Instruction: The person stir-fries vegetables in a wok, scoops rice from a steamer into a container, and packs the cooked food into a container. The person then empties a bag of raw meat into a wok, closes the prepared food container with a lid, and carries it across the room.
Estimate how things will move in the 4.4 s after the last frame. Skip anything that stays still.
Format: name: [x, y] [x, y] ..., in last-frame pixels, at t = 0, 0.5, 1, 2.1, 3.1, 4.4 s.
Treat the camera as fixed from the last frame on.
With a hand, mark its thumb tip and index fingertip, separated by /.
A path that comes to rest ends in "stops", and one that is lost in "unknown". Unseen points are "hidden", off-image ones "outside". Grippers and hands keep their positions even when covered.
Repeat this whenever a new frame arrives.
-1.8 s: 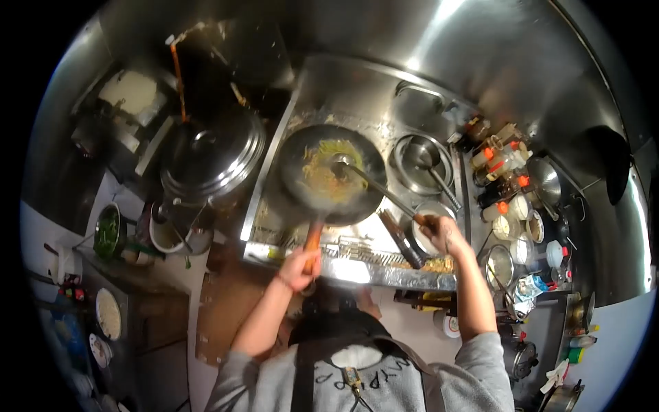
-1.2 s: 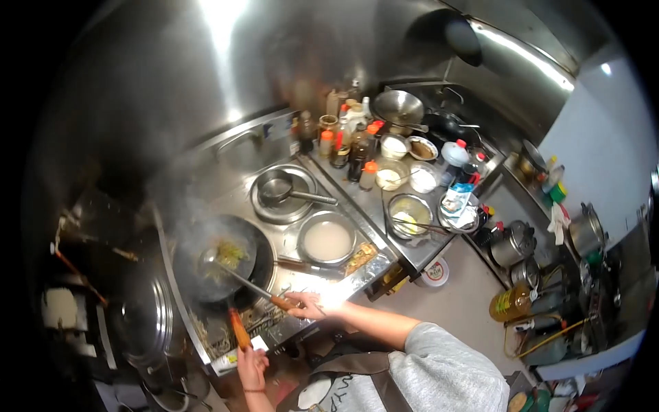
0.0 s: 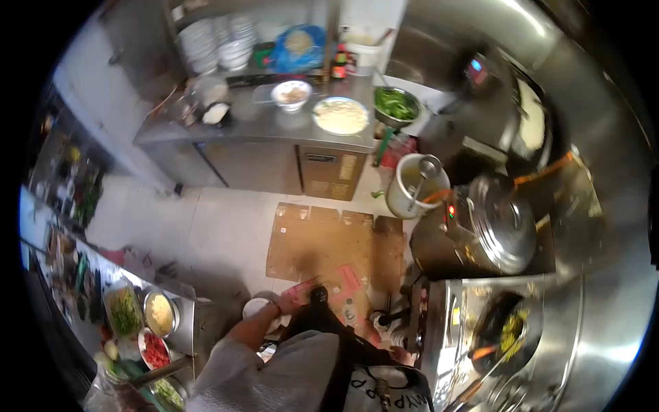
stainless steel fridge door: [175, 163] [175, 163] [175, 163] [149, 181] [143, 183] [136, 181]
translucent plastic bag of meat: hidden hidden hidden hidden [193, 161] [173, 156]
left hand: [297, 304]/[295, 301] [247, 235]/[247, 228] [177, 242]/[179, 241] [141, 202]/[135, 200] [120, 212]/[115, 205] [120, 202]/[117, 193]
right hand: [387, 351]/[391, 344] [371, 281]/[373, 279] [215, 165]/[216, 163] [141, 220]/[140, 223] [202, 153]/[202, 155] [173, 165]/[173, 163]

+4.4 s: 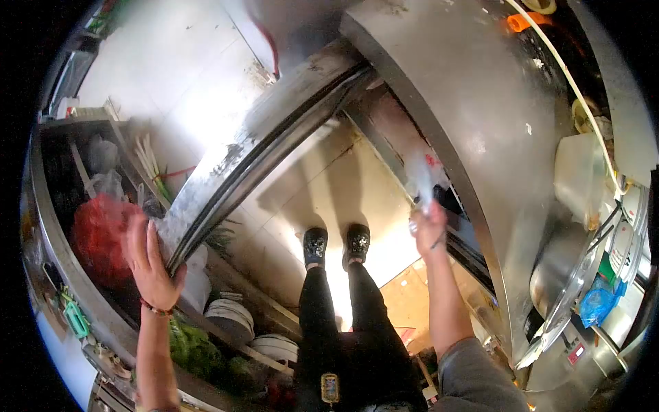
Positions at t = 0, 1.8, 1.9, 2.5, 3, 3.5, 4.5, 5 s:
stainless steel fridge door: [252, 154] [338, 217] [338, 217] hidden hidden hidden hidden hidden
translucent plastic bag of meat: [420, 173] [491, 396] outside outside outside outside outside outside
left hand: [180, 258]/[161, 223] [459, 329]/[445, 320] [467, 382]/[452, 365] outside outside outside outside outside
right hand: [409, 212]/[414, 207] outside outside outside outside outside outside outside

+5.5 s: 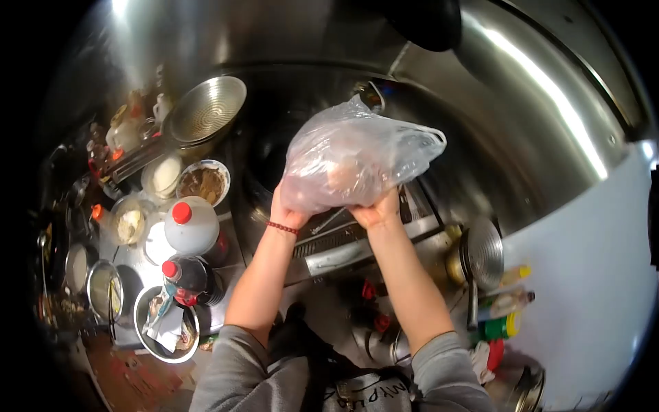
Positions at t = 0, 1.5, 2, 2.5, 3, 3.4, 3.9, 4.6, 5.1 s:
translucent plastic bag of meat: [352, 160] [328, 105] [324, 124] [326, 120] [320, 114] [315, 115] [325, 126] [335, 99] [329, 95]
raw meat chunks: hidden hidden hidden [285, 151] [302, 174] stops
left hand: [288, 170]/[307, 161] [294, 130]/[291, 114] [291, 134]/[286, 129] [302, 100]/[303, 101] [302, 152]/[282, 126] [288, 148]/[286, 149] [303, 126]/[299, 122] [308, 88]/[300, 84] [284, 107]/[281, 98]
right hand: [383, 162]/[361, 153] [350, 94]/[325, 102] [339, 110]/[314, 113] [349, 112]/[335, 107] [335, 100]/[314, 101] [326, 103]/[305, 107] [338, 129]/[323, 129] [346, 105]/[321, 102] [352, 92]/[331, 94]

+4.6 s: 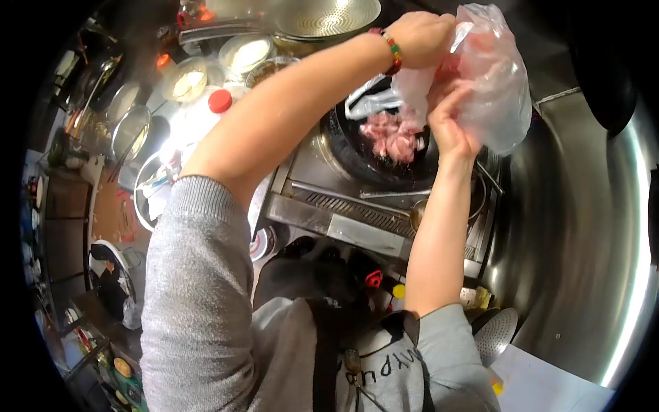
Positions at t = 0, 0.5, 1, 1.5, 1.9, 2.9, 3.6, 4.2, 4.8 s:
translucent plastic bag of meat: [474, 77] [467, 66] [403, 171] [348, 206] [315, 218] [347, 184] [347, 192] [312, 271] [100, 341]
left hand: [447, 42]/[440, 33] [401, 44]/[404, 31] [334, 121]/[351, 107] [298, 220]/[302, 188] [291, 223]/[310, 195] [308, 207]/[304, 193] [339, 204]/[348, 165] outside/[198, 385] [100, 354]/[90, 338]
right hand: [482, 95]/[453, 68] [500, 84]/[472, 68] [396, 234]/[404, 208] [378, 221]/[370, 213] [349, 245]/[338, 219] [423, 117]/[436, 108] [356, 214]/[347, 193] [350, 344]/[338, 341] [80, 323]/[75, 318]

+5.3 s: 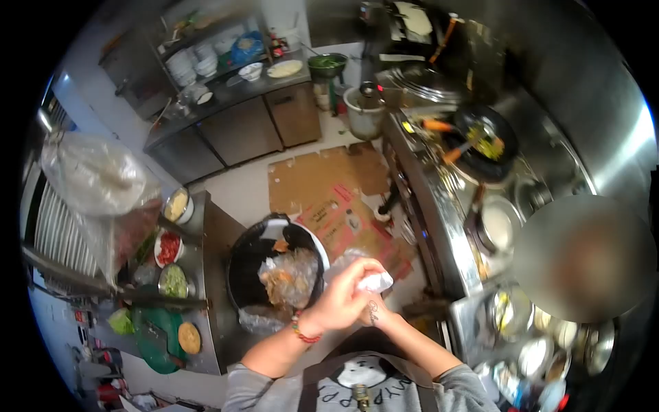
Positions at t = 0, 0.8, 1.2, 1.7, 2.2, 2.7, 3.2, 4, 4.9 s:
stainless steel fridge door: [187, 157] [187, 157] [187, 157] [184, 153] [178, 172] [170, 187] [173, 188] [160, 207] [180, 181]
translucent plastic bag of meat: [355, 273] [335, 109] [292, 110] [239, 129] [200, 165] [177, 153] [178, 165] [206, 185] hidden
left hand: [362, 291]/[376, 269] [280, 186]/[278, 187] [225, 148]/[225, 151] [187, 133]/[190, 130] [164, 169]/[167, 170] [150, 189]/[151, 190] [156, 190]/[158, 191] [141, 206]/[144, 213] [171, 164]/[172, 169]
right hand: [345, 302]/[349, 278] [343, 106]/[345, 107] [296, 105]/[300, 105] [244, 120]/[248, 120] [201, 155]/[203, 156] [183, 148]/[185, 149] [182, 151]/[182, 153] [205, 192]/[208, 193] [201, 157]/[203, 158]

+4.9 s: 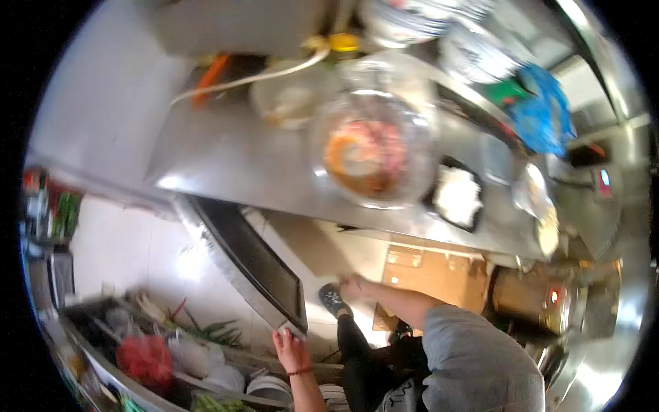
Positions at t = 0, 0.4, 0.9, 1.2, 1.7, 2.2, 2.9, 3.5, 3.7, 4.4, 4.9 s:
black wok with wooden handle: hidden hidden [558, 374] [558, 374] [558, 374] [561, 376] [578, 341] [596, 310] [605, 299] [576, 343] outside
long metal ladle with wooden grip: hidden hidden [555, 392] [555, 392] [554, 389] [558, 395] [564, 385] [587, 340] [597, 316] [590, 281] [548, 308]
stir-fried vegetables: hidden hidden [553, 373] [553, 373] [553, 373] [555, 375] [570, 338] [582, 297] [589, 274] [551, 164] [490, 220]
stainless steel fridge door: [247, 263] [245, 203] stops
left hand: [285, 331]/[276, 324] [423, 349]/[418, 328] [497, 344]/[497, 337] [491, 335]/[490, 332] [548, 381]/[544, 380] [549, 393]/[548, 393] [553, 392]/[554, 387] [559, 386]/[559, 380] [561, 374]/[561, 368] [519, 407]/[512, 404] outside
right hand: [343, 284]/[339, 278] [502, 392]/[486, 375] outside/[518, 408] outside/[500, 405] [532, 405]/[536, 406] outside/[542, 411] [550, 408]/[546, 407] [593, 357]/[585, 357] [602, 333]/[594, 333] [603, 329]/[592, 328] [554, 351]/[551, 349]

